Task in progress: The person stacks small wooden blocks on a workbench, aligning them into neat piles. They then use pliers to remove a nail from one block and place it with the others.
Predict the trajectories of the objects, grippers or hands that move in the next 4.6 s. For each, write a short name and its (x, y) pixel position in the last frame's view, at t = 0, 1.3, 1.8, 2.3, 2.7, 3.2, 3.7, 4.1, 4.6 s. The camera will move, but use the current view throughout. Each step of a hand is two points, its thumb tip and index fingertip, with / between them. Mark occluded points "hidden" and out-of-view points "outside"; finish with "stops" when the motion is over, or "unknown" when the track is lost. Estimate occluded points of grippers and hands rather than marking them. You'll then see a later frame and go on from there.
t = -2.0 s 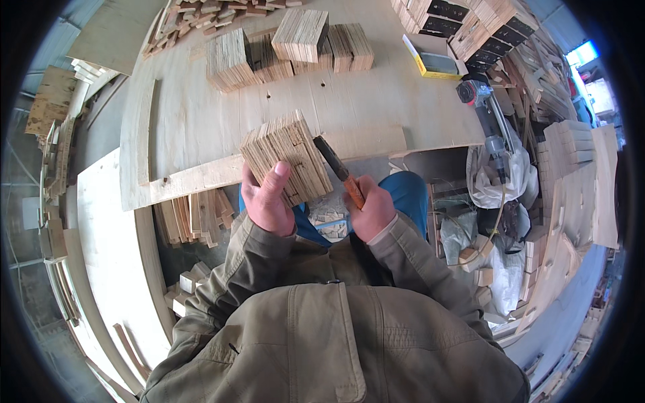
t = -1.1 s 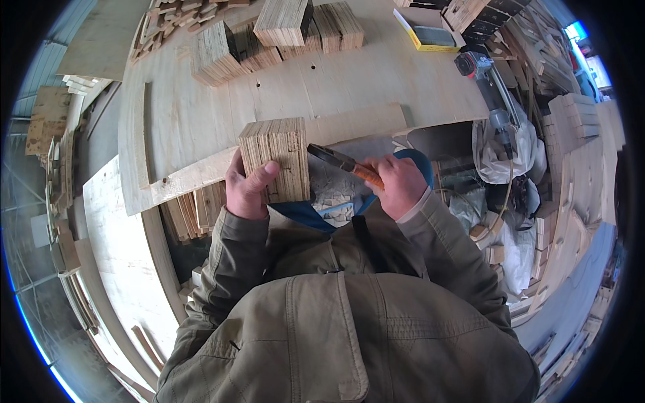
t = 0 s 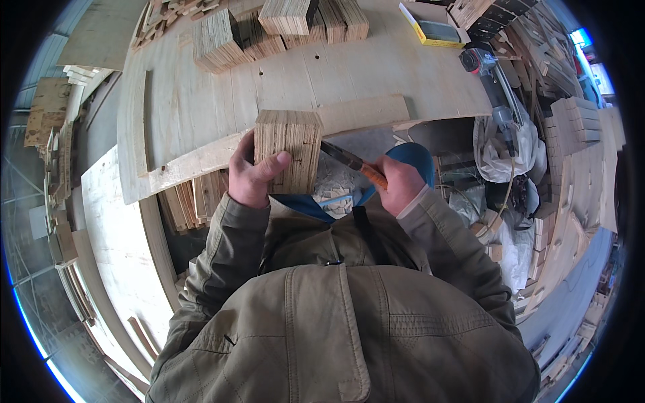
plywood block with chipped black face: (288, 151) (260, 143) (260, 144) (277, 152) (277, 152) (277, 153) (280, 154) (274, 155) (280, 156)
orange-handled pliers: (359, 164) (373, 160) (372, 162) (369, 163) (366, 164) (346, 172) (352, 169) (343, 177) (356, 167)
left hand: (283, 156)/(274, 127) (222, 145)/(259, 125) (222, 148)/(270, 128) (237, 149)/(283, 130) (239, 150)/(278, 135) (244, 151)/(275, 132) (249, 154)/(273, 137) (244, 154)/(273, 137) (239, 156)/(283, 140)
right hand: (372, 178)/(376, 170) (390, 179)/(393, 148) (388, 182)/(394, 154) unknown

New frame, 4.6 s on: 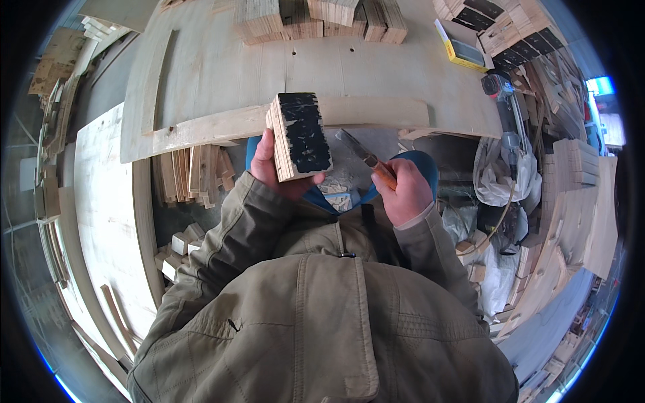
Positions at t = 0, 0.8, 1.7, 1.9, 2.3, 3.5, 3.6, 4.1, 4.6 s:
plywood block with chipped black face: (299, 136) (318, 119) (335, 105) stops
orange-handled pliers: (371, 161) (397, 104) (382, 77) (384, 80) (396, 98) (401, 92) (398, 100) (372, 122) (379, 118)
left hand: (259, 128)/(305, 122) (299, 144)/(321, 109) (322, 143)/(292, 85) (327, 134)/(300, 84) (330, 134)/(308, 89) stops
right hand: (374, 178)/(387, 169) (344, 157)/(356, 120) (365, 126)/(372, 89) (378, 122)/(385, 95) (393, 153)/(407, 105) (423, 158)/(422, 114) (412, 162)/(413, 120) (393, 157)/(388, 132) (406, 156)/(401, 128)

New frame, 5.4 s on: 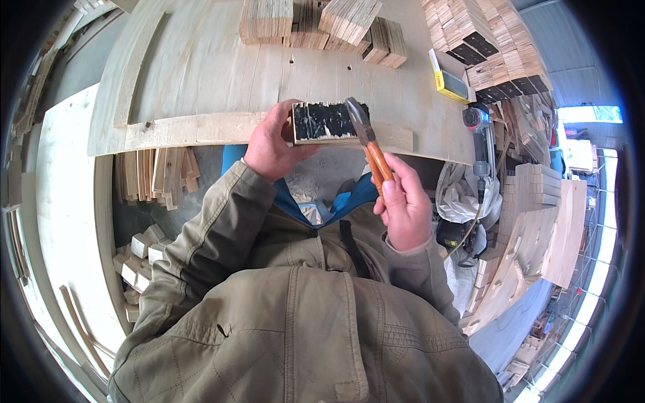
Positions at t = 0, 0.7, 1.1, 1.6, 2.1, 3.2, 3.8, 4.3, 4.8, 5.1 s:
plywood block with chipped black face: (330, 123) (328, 122) (326, 122) (326, 123) (324, 118) (295, 106) (290, 105) (276, 112) (280, 111) (269, 111)
orange-handled pliers: (369, 143) (392, 138) (389, 145) (410, 155) (421, 155) (443, 150) (433, 138) (434, 130) stops
left hand: (316, 149)/(303, 105) (313, 149)/(300, 105) (313, 149)/(300, 105) (314, 151)/(301, 108) (315, 152)/(304, 111) (256, 109)/(289, 112) (248, 113)/(285, 115) (239, 122)/(271, 119) (253, 127)/(268, 117) (248, 128)/(254, 116)
right hand: (393, 183)/(391, 157) (405, 181)/(403, 157) (408, 181)/(400, 162) (417, 184)/(408, 175) (417, 186)/(414, 181) (433, 168)/(430, 169) (416, 159)/(427, 156) (418, 157)/(435, 149) (418, 168)/(434, 158) (424, 172)/(438, 162)

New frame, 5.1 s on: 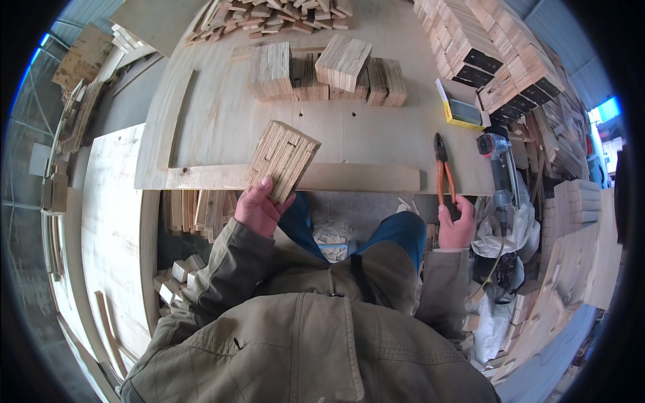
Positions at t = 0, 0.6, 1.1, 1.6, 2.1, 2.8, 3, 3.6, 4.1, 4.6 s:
plywood block with chipped black face: (282, 161) (272, 148) (282, 139) (281, 125) (286, 124) (306, 122) stops
plywood block with smooth black face: (344, 62) (344, 62) (344, 62) (344, 62) (344, 62) (344, 63) (345, 64) (347, 65) (352, 121) (334, 118)
left hand: (263, 178)/(272, 166) (259, 169)/(261, 163) (277, 163)/(267, 145) (290, 155)/(261, 137) (294, 154)/(263, 131) (314, 155)/(287, 130) (316, 158)/(290, 132) (319, 159)/(288, 124) (320, 159)/(287, 124) (318, 158)/(284, 120)
right hand: (442, 209)/(456, 197) (448, 212)/(460, 203) (421, 207)/(431, 195) (402, 197)/(410, 184) (390, 189)/(399, 170) (358, 71)/(366, 85) (356, 71)/(363, 85) (370, 77)/(368, 80) (354, 141)/(378, 125) (340, 139)/(354, 130)

